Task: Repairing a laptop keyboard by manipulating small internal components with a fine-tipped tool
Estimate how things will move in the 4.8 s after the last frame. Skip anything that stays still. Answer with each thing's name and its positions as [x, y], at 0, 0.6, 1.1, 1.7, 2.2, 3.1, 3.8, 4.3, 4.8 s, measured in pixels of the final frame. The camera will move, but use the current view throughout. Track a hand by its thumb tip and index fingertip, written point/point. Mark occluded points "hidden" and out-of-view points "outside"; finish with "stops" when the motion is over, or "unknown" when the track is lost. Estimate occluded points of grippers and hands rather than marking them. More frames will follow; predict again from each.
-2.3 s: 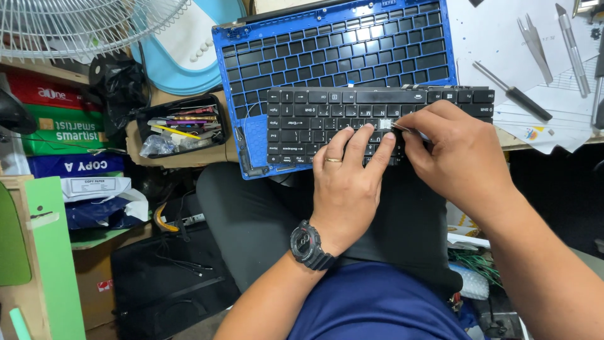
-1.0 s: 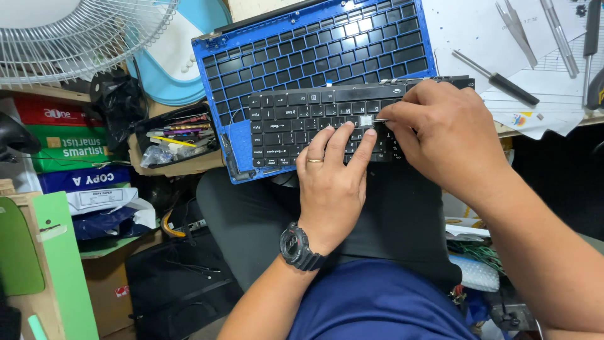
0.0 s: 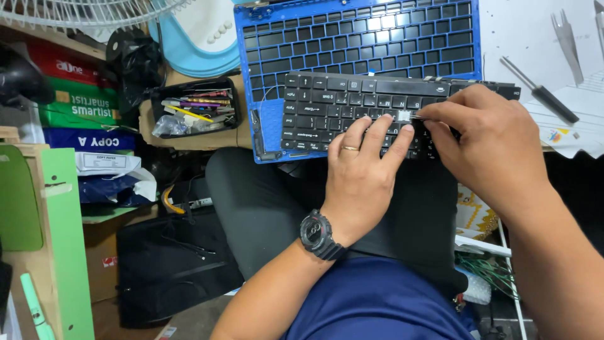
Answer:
right hand: [433, 118]/[423, 112] [432, 121]/[422, 114] [433, 120]/[422, 114] [431, 120]/[421, 112] [430, 120]/[421, 113] [430, 116]/[420, 113] [431, 117]/[423, 110] [433, 114]/[425, 108] [431, 103]/[417, 111]

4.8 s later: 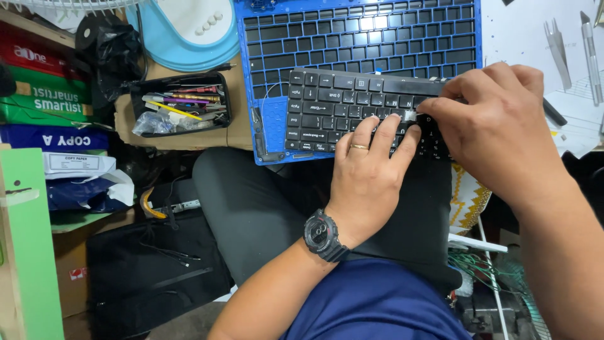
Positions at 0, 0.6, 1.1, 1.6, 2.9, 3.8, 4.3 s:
fine-tipped metal tweezers: [426, 113] [429, 110] [432, 102] [426, 101] stops
right hand: [437, 105]/[424, 113] [436, 107]/[432, 109] [431, 104]/[428, 101] [424, 105]/[424, 101] [433, 100]/[428, 100] [436, 94]/[428, 100] [433, 91]/[427, 99]

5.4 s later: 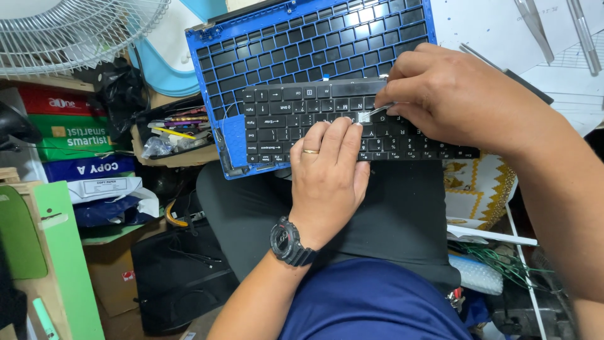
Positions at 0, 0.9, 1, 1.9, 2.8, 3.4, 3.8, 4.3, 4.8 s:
right hand: [395, 106]/[381, 102] [396, 121]/[384, 110] [396, 121]/[384, 111] [393, 122]/[387, 115] [398, 116]/[388, 109] [397, 115]/[388, 110] [393, 112]/[386, 109] stops

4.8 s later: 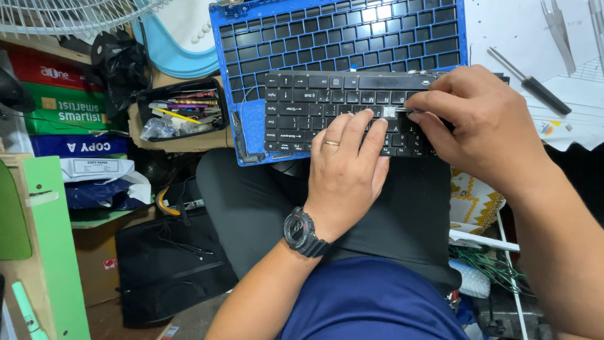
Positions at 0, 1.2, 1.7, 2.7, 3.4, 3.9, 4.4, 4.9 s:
right hand: [419, 109]/[411, 103] [419, 107]/[413, 99] [417, 107]/[409, 99] [417, 110]/[406, 105] [422, 105]/[407, 100] [421, 104]/[407, 104] [425, 101]/[409, 103] [431, 102]/[416, 102]

